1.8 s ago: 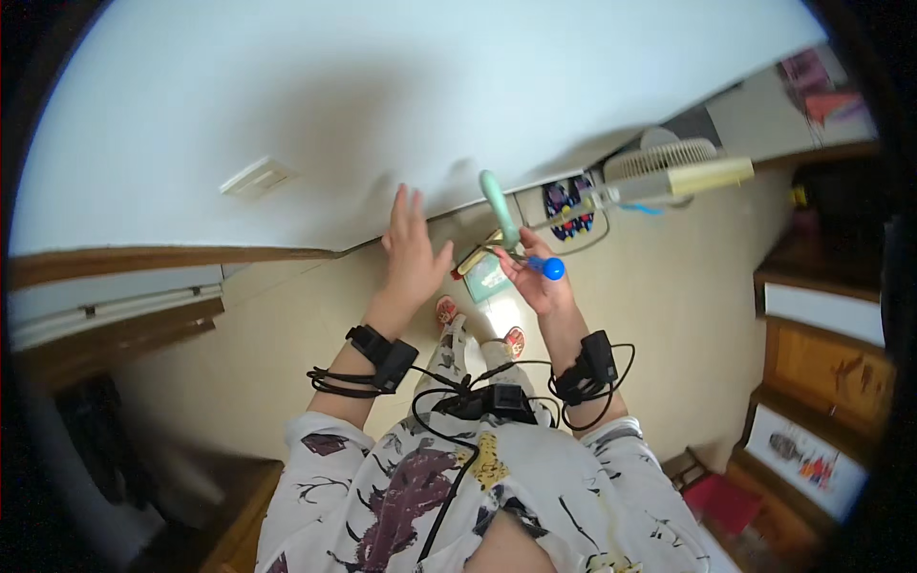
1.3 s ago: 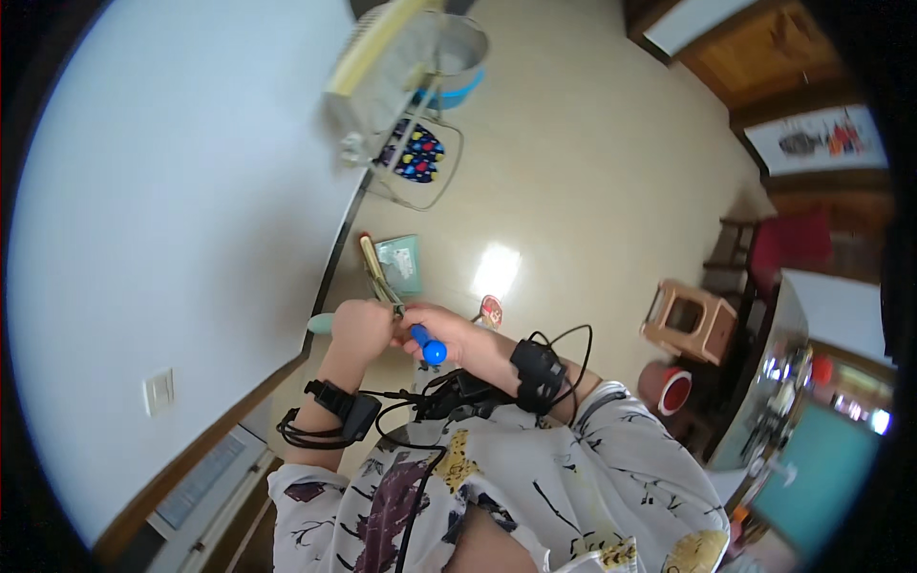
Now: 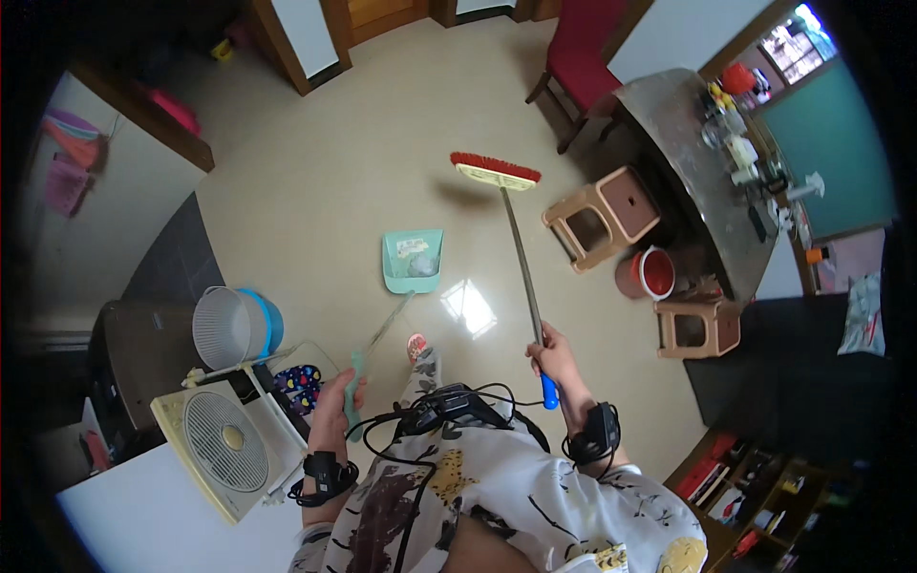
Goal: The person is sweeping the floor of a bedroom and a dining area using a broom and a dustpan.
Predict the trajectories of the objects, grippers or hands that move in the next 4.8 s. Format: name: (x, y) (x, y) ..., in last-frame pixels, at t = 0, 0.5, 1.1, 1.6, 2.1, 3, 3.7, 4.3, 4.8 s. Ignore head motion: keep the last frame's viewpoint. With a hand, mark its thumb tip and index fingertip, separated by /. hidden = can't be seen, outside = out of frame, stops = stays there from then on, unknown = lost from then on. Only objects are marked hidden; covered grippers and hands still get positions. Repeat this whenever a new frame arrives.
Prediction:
broom with red bristles and blue grip: (521, 258) (496, 148) (489, 34) (508, 14) outside outside (631, 3) (661, 29) (670, 25)
mint green long-handled dustpan: (411, 266) (417, 108) (441, 20) (480, 13) outside outside outside (641, 8) (646, 11)
left hand: (350, 368)/(360, 379) (341, 229)/(335, 241) (372, 68)/(373, 75) (415, 10)/(411, 16) outside outside outside outside outside
right hand: (528, 349)/(525, 329) (526, 199)/(526, 199) (509, 55)/(506, 55) (512, 27)/(509, 27) outside/(536, 2) outside (623, 1)/outside (656, 24)/(655, 24) (663, 22)/(664, 22)

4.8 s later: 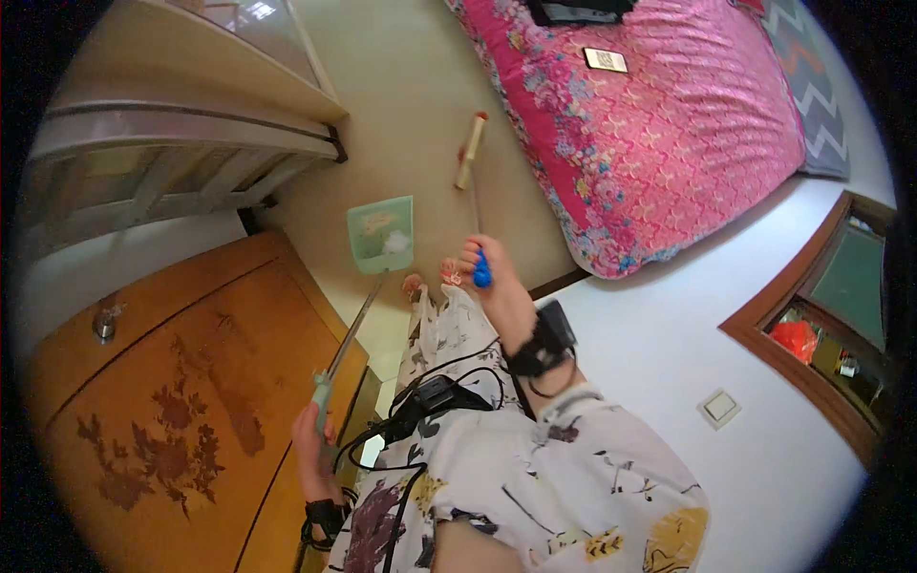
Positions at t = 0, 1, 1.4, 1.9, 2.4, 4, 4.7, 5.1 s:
broom with red bristles and blue grip: (476, 201) (464, 111) (432, 62) (461, 202) (438, 166) (405, 41) outside (452, 13)
mint green long-handled dustpan: (381, 239) (331, 170) (334, 165) (307, 240) (346, 334) (352, 139) (346, 42) (351, 18)
left hand: (311, 402)/(324, 409) (304, 327)/(316, 336) (354, 337)/(377, 335) (414, 403)/(434, 387) (467, 441)/(479, 425) (433, 298)/(454, 292) (394, 157)/(415, 163) (376, 117)/(390, 132)
right hand: (475, 239)/(484, 250) (453, 143)/(458, 148) (460, 72)/(472, 76) (511, 188)/(522, 179) (483, 100)/(484, 117) (450, 50)/(457, 49) (439, 5)/(449, 5) (458, 23)/(464, 23)

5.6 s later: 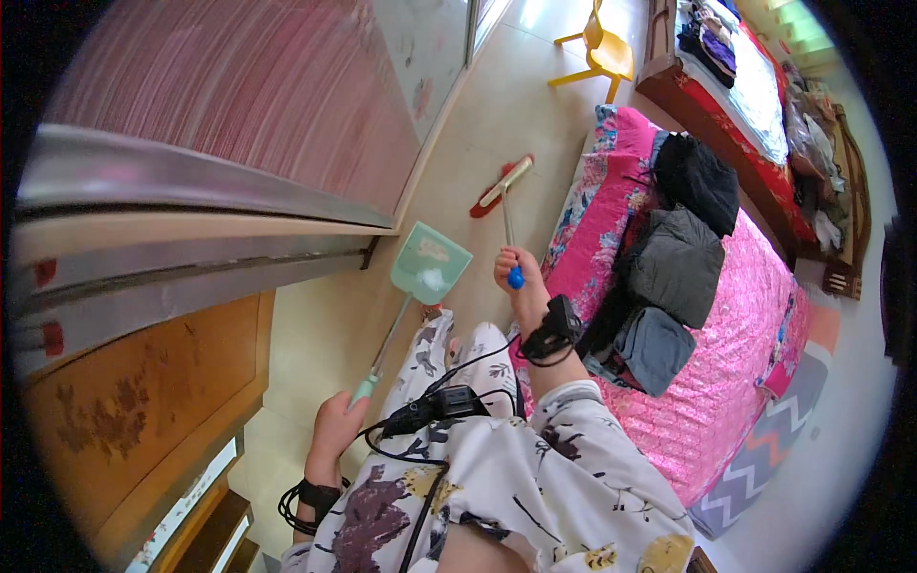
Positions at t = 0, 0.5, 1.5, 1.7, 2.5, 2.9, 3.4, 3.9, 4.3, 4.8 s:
broom with red bristles and blue grip: (507, 218) (504, 187) (548, 71) (557, 55) (583, 5) outside (673, 28) (681, 72) (679, 76) (700, 80)
mint green long-handled dustpan: (428, 266) (441, 273) (473, 169) (476, 148) (499, 101) (512, 66) (522, 59) stops
small yellow plastic chair: (603, 54) (603, 54) (603, 54) (603, 54) (603, 54) (603, 54) (603, 54) (597, 55) (606, 59) (630, 42)
left hand: (361, 400)/(355, 412) (408, 361)/(402, 377) (475, 184)/(477, 201) (483, 144)/(482, 159) (543, 33)/(548, 40) (547, 4)/(550, 15) outside (592, 37)/(576, 39) (599, 39)/(593, 41) (624, 21)/(622, 20)
right hand: (508, 249)/(514, 258) (545, 197)/(553, 204) (564, 92)/(572, 93) (576, 93)/(585, 96) (607, 34)/(611, 36) (668, 28)/(656, 23) (702, 64)/(694, 64) (699, 90)/(692, 93) (694, 92)/(687, 95) (712, 104)/(704, 102)

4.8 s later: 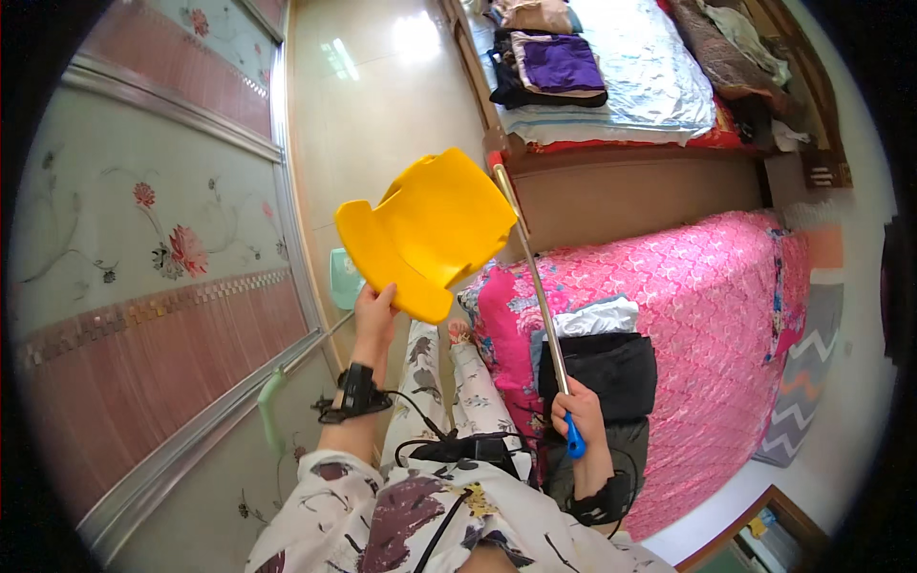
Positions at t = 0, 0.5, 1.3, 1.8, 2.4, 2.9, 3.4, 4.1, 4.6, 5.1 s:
broom with red bristles and blue grip: (542, 298) (532, 362) (498, 368) (533, 395) outside (391, 533) outside outside (498, 572) (561, 551)
small yellow plastic chair: (427, 232) (477, 263) (579, 362) (477, 497) (448, 506) (463, 547) (458, 548) outside (628, 561) (591, 523)
left hand: (391, 283)/(389, 274) (377, 367)/(378, 355) (495, 399)/(489, 403) (363, 512)/(362, 508) (395, 504)/(397, 498) (402, 538)/(408, 537) outside outside (490, 569)/outside (537, 559)/(531, 562)
right hand: (558, 399)/(552, 374) (524, 421)/(520, 408) (486, 393)/(486, 392) (505, 466)/(506, 445) outside/(462, 572) (427, 568)/(423, 543) (465, 567)/(465, 549) outside outside (560, 520)/(560, 517)

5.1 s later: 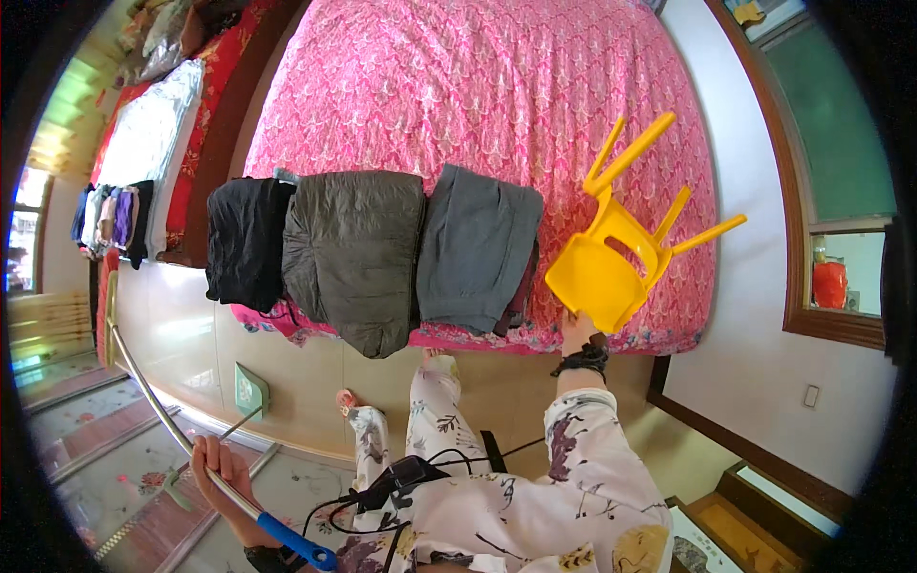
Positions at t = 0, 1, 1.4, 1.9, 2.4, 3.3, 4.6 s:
broom with red bristles and blue grip: (162, 415) (167, 417) (190, 419) (194, 359) (177, 330) (131, 252) (184, 68)
mint green long-handled dustpan: (251, 391) (251, 391) (251, 391) (238, 403) (203, 391) (198, 368) (198, 368)
small yellow plastic chair: (609, 258) (623, 185) stops
left hand: (194, 445)/(202, 454) (217, 431)/(233, 446) (174, 494)/(173, 505) (182, 491)/(187, 491) (147, 461)/(151, 462) (125, 436)/(131, 448) (108, 114)/(113, 113)
right hand: (569, 307)/(570, 305) (225, 474)/(227, 469) (209, 426)/(211, 427) (218, 374)/(221, 373) (190, 353)/(190, 356) (134, 267)/(135, 268) (182, 84)/(180, 85)

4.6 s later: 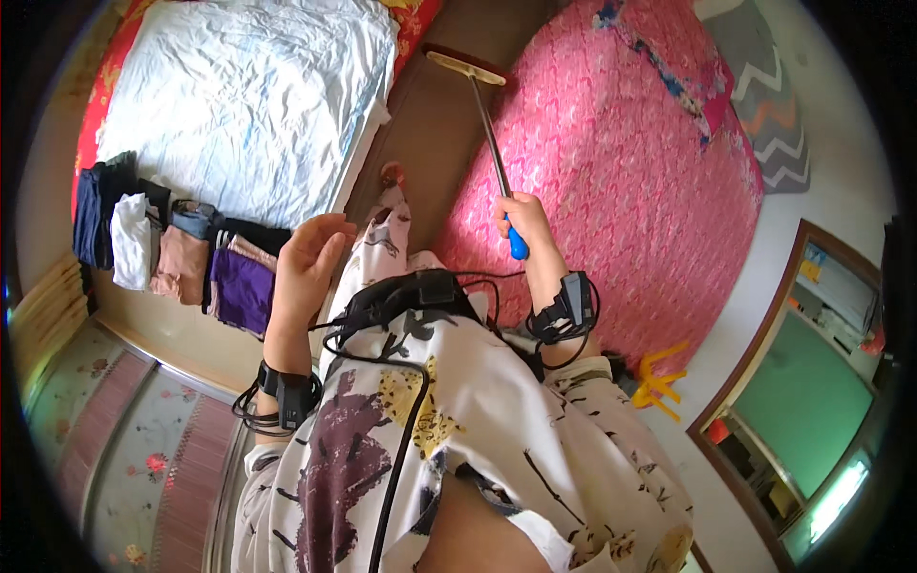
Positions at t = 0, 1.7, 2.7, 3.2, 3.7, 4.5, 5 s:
broom with red bristles and blue grip: (491, 143) (544, 28) (513, 107) (531, 42) (498, 125) (448, 247) (466, 161)
left hand: (342, 234)/(345, 220) (561, 63)/(546, 61) (477, 151)/(471, 136) (463, 234)/(458, 218) (476, 240)/(467, 222) (375, 356)/(370, 334) (373, 401)/(366, 383)
right hand: (499, 203)/(502, 212) (565, 63)/(567, 72) (540, 159)/(540, 164) (537, 70)/(533, 85) (538, 179)/(538, 193) (469, 298)/(472, 301) (477, 202)/(473, 216)

